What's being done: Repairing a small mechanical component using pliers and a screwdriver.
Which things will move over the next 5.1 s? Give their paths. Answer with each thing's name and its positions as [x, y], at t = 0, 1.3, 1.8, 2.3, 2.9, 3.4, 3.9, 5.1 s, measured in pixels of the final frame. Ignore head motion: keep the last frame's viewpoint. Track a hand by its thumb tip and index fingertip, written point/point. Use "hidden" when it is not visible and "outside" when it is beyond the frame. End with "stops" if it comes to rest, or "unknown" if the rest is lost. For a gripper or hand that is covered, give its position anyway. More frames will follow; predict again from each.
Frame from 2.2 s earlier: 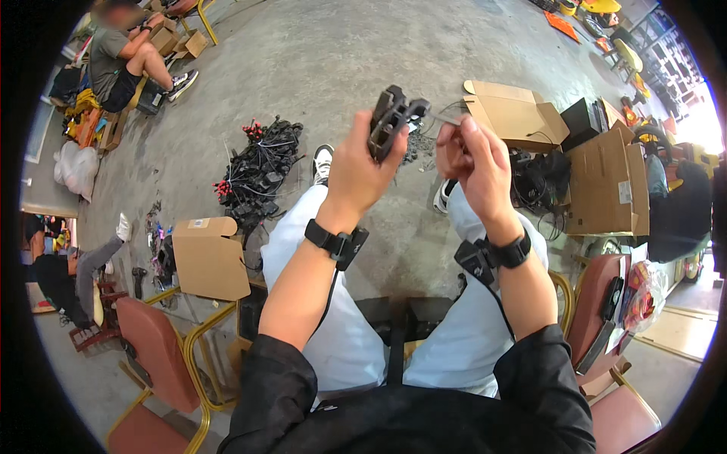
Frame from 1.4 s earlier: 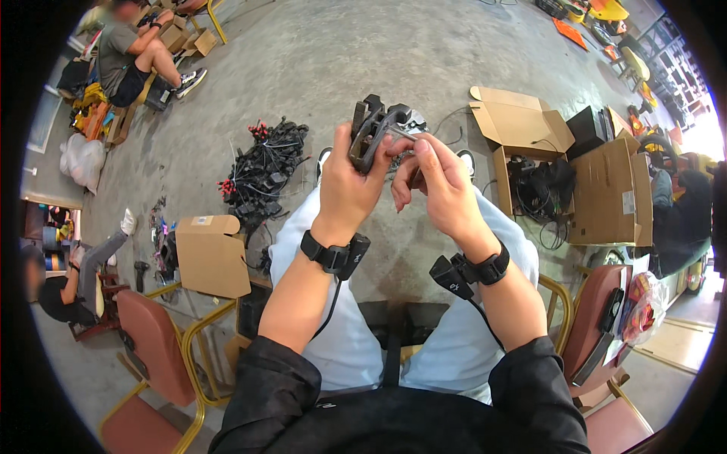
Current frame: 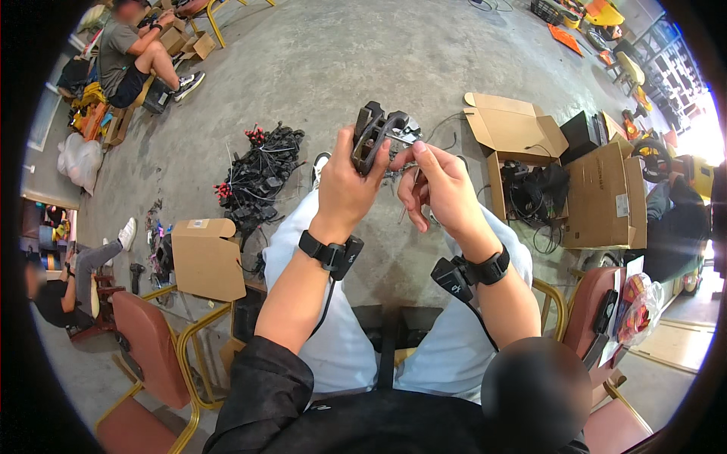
silver L-shaped hex key: [413, 145] [422, 147] [409, 147] [404, 145] [414, 145] [409, 145] [409, 143] [410, 190]
right hand: [423, 143]/[398, 169] [420, 148]/[407, 167] [411, 154]/[407, 143] [410, 152]/[402, 170] [418, 147]/[406, 162] [414, 155]/[404, 168] [414, 152]/[413, 152] [418, 144]/[405, 169]

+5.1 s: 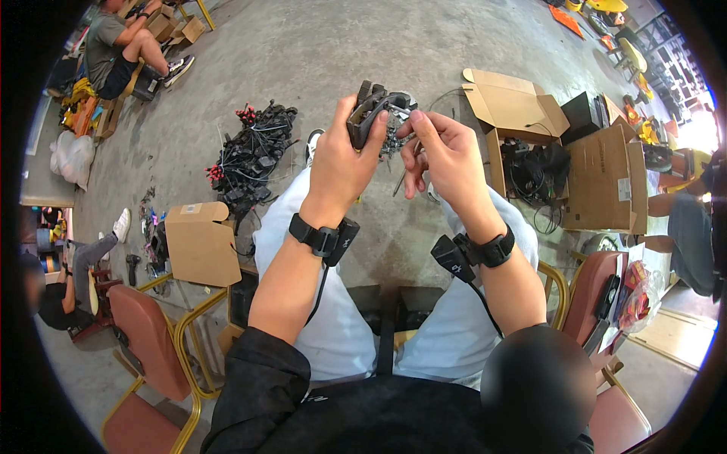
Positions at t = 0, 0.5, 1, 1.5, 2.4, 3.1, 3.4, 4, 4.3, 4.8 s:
black mechanical component with cable: [369, 112] [379, 117] [371, 115] [353, 112] [382, 116] [357, 117] [361, 118] [364, 117] [356, 115] [368, 117]
silver L-shaped hex key: [409, 165] [418, 160] [403, 117] [401, 115] [424, 162] [405, 116] [400, 117] [405, 120] [402, 117] [413, 162]
green and yellow pliers: hidden hidden hidden [352, 194] hidden hidden hidden hidden [368, 180] hidden
left hand: [387, 118]/[367, 103] [390, 123]/[364, 96] [388, 123]/[366, 100] [368, 116]/[355, 103] [397, 127]/[367, 96] [369, 119]/[355, 103] [377, 123]/[355, 101] [385, 125]/[359, 97] [375, 119]/[361, 102] [388, 125]/[364, 102]
right hand: [417, 116]/[403, 143] [425, 119]/[407, 141] [414, 126]/[409, 127] [413, 120]/[401, 138] [428, 118]/[408, 144] [411, 134]/[410, 135] [411, 123]/[398, 146] [410, 131]/[411, 123] [410, 133]/[409, 127] [417, 122]/[397, 147]

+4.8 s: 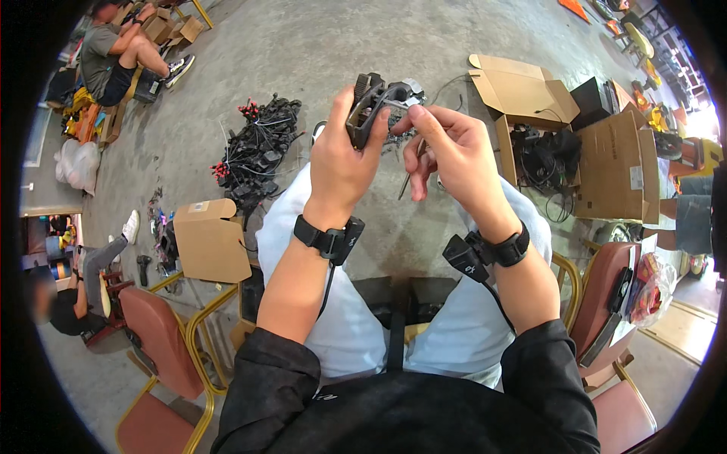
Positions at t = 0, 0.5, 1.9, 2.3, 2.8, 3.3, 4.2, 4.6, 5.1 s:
black mechanical component with cable: [369, 108] [373, 108] [113, 201] [101, 270] [128, 319] [324, 282] [288, 307] [330, 330] [344, 341]
silver L-shaped hex key: [418, 153] [422, 150] [347, 202] [352, 196] [346, 164] [531, 239] [370, 337] [375, 353] [386, 360]
green and yellow pliers: hidden hidden [196, 242] [192, 282] [229, 327] [361, 327] [313, 311] hidden hidden
left hand: [390, 115]/[364, 92] [391, 116]/[363, 89] [103, 202]/[142, 172] [87, 266]/[123, 211] [115, 325]/[147, 258] [336, 292]/[314, 261] [313, 327]/[254, 290] [361, 333]/[291, 322] [377, 338]/[306, 331]
right hand: [420, 110]/[401, 138] [425, 110]/[407, 138] [333, 222]/[339, 209] [331, 211]/[341, 199] [336, 182]/[347, 169] [519, 253]/[496, 236] [374, 347]/[363, 344] [385, 363]/[370, 368] [404, 371]/[382, 376]

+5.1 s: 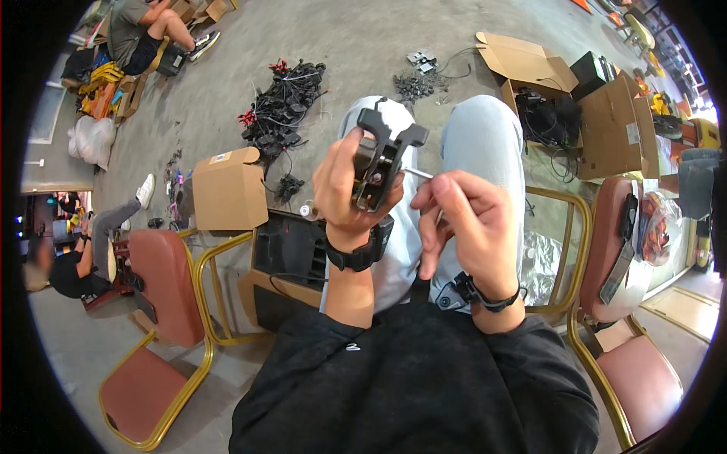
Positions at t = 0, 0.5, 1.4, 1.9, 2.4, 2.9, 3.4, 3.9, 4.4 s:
black mechanical component with cable: [382, 161] [362, 164] [365, 169] [347, 166] [363, 172] [359, 170] [343, 168] [360, 173] [364, 170]
silver L-shaped hex key: [423, 175] [409, 191] [407, 192] [413, 192] [402, 194] [397, 194] [409, 193] [399, 195] [402, 197]
left hand: [411, 171]/[351, 137] [389, 181]/[325, 143] [400, 188]/[335, 146] [377, 186]/[315, 152] [393, 188]/[322, 157] [385, 191]/[319, 152] [368, 188]/[310, 149] [384, 192]/[327, 155] [393, 192]/[331, 154]
right hand: [441, 183]/[418, 205] [422, 203]/[420, 189] [415, 208]/[404, 207] [420, 207]/[414, 200] [414, 206]/[397, 214] [410, 209]/[407, 185] [418, 212]/[407, 208] [418, 198]/[396, 230] [414, 206]/[396, 216]

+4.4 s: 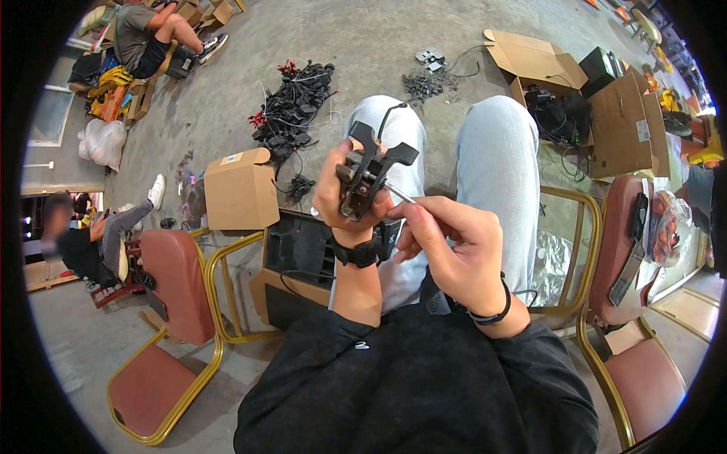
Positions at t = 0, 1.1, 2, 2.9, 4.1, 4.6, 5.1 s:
black mechanical component with cable: [368, 171] [363, 171] [365, 170] [344, 169] [370, 170] [356, 169] [357, 171]
silver L-shaped hex key: [404, 197] [405, 193] [408, 193] [422, 191] [428, 229] [397, 195] [415, 193]
left hand: [397, 193]/[335, 155] [391, 188]/[330, 153] [393, 188]/[332, 154] [363, 190]/[316, 149] [395, 184]/[334, 152] [380, 188]/[318, 154] [383, 187]/[320, 153]
right hand: [416, 207]/[399, 216] [419, 206]/[399, 217] [429, 199]/[405, 222] [423, 215]/[420, 200] [432, 188]/[404, 218] [415, 213]/[405, 193] [424, 215]/[415, 205]

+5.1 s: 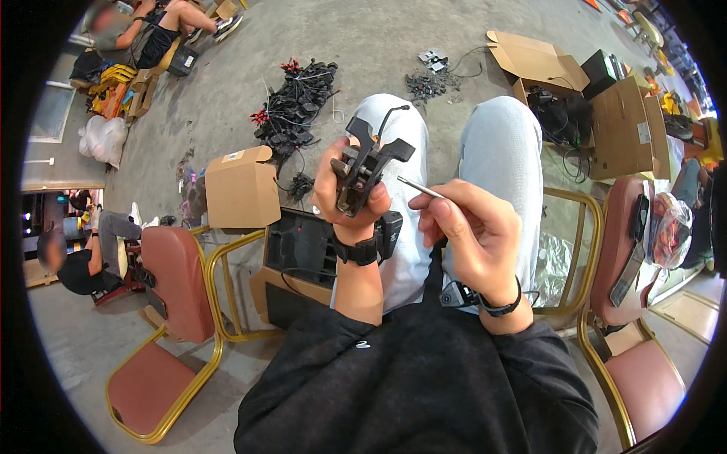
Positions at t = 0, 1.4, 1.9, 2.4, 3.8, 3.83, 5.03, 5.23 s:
black mechanical component with cable: [363, 168] [376, 166] [375, 172] [359, 169] [372, 176] [372, 175] [376, 170] [386, 168]
silver L-shaped hex key: [423, 190] [416, 186] [413, 199] [409, 204] [402, 200] [402, 200] [408, 195] [417, 192]
left hand: [390, 184]/[327, 149] [403, 182]/[344, 147] [401, 192]/[342, 155] [380, 189]/[327, 153] [387, 200]/[338, 154] [389, 199]/[339, 154] [395, 191]/[340, 151] [410, 195]/[352, 152]
right hand: [432, 212]/[423, 202] [443, 178]/[423, 214] [402, 216]/[417, 216] [429, 212]/[409, 235] [419, 205]/[413, 251] [420, 204]/[413, 248] [430, 195]/[425, 241] [428, 201]/[425, 241]

